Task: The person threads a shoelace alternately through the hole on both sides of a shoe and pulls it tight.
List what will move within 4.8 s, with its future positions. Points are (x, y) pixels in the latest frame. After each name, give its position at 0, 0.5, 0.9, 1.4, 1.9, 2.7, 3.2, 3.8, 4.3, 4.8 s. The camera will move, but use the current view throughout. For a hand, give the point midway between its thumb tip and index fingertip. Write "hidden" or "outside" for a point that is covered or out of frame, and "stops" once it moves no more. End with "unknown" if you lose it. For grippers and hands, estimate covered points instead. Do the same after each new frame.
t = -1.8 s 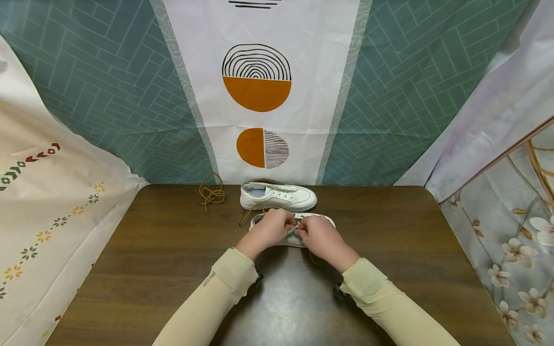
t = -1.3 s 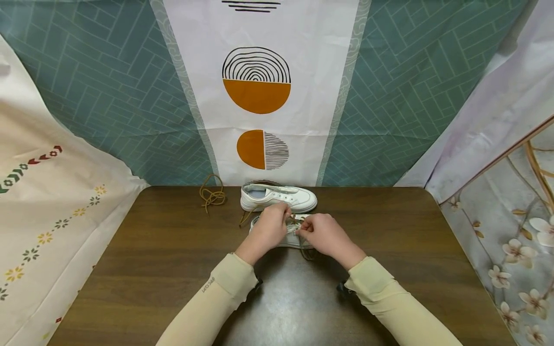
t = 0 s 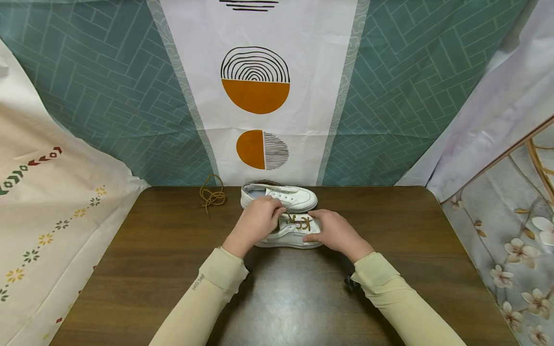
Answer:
left hand: (280, 213) (272, 199) (270, 197) (289, 226) (270, 228) (270, 210) (277, 215) (278, 189) (255, 176) (251, 176)

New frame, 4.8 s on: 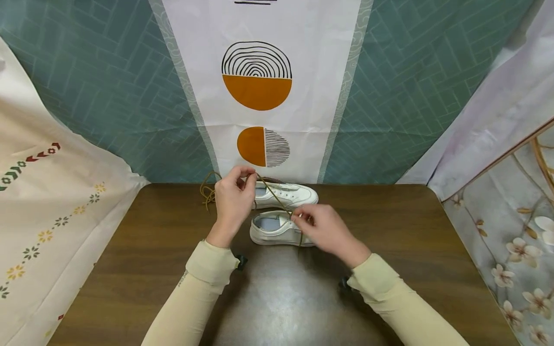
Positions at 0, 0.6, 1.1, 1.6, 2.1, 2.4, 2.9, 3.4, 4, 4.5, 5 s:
brown shoelace: (289, 213) (298, 218) (298, 219) (299, 217) (296, 221) (294, 220) (288, 225) (292, 219) stops
left hand: (252, 174) (257, 184) (257, 198) (263, 203) (290, 195) (284, 192) (279, 199) (283, 220) (280, 224) (284, 219) (266, 205)
right hand: (290, 222) (305, 199) (302, 187) (311, 173) (292, 200) (288, 206) (286, 216) (288, 212) (288, 212) (290, 207) (309, 179)

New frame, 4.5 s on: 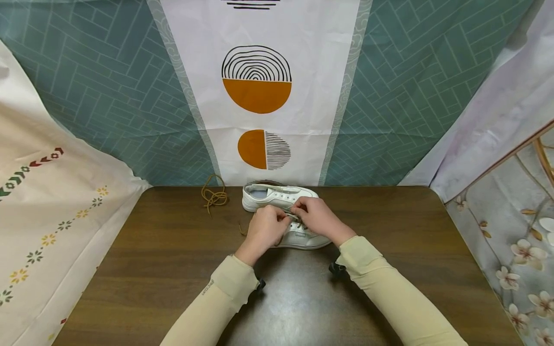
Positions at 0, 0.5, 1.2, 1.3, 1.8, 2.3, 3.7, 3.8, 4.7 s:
left hand: (285, 222) (267, 207) (265, 212) (265, 214) (262, 214) (252, 184) (243, 197) (250, 197) (281, 211)
right hand: (291, 210) (309, 181) (301, 210) (299, 205) (298, 201) (302, 199) (302, 192) (304, 194) (290, 228)

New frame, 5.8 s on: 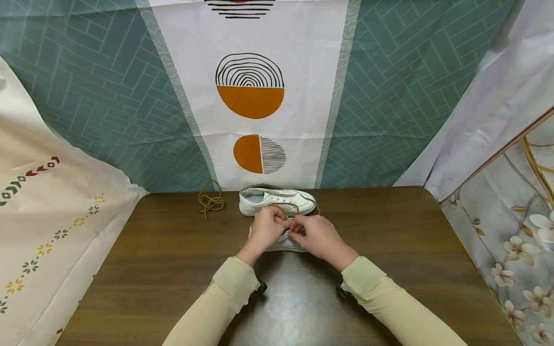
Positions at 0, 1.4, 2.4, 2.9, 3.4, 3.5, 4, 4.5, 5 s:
brown shoelace: (294, 212) (296, 216) (293, 225) (299, 228) (297, 233) (295, 227) (291, 226) (285, 228) (389, 227)
left hand: (286, 223) (287, 225) (281, 221) (268, 211) (267, 211) (267, 212) (266, 212) (262, 211) (257, 210)
right hand: (288, 234) (290, 237) (293, 224) (301, 215) (283, 244) (281, 236) (282, 220) (282, 239) (286, 231)

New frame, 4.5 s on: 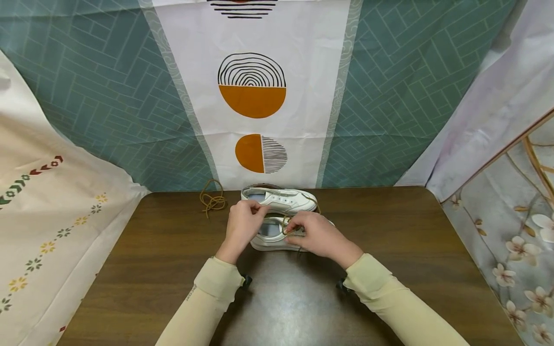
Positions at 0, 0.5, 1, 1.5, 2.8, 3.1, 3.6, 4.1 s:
white sneaker: (289, 236) (290, 236) (290, 235) (313, 234) (394, 226) stops
brown shoelace: (287, 226) (392, 223) stops
left hand: (263, 210) (258, 209) (254, 209) (254, 211) (256, 212) (254, 215) (225, 202) (225, 202)
right hand: (284, 239) (287, 230) (290, 234) (317, 234) (397, 227) (396, 226) (338, 196) (290, 202)

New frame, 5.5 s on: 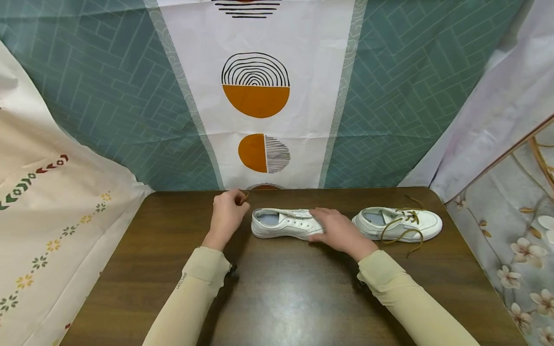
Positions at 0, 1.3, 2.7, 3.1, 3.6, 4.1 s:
brown shoelace: (241, 196) (292, 200) (288, 213) (281, 252) (281, 248) (281, 245)
left hand: (243, 205) (287, 198) (298, 210) (291, 224) (283, 223) (290, 229)
right hand: (306, 222) (298, 201) (294, 214) (304, 215) (305, 229) (299, 229)

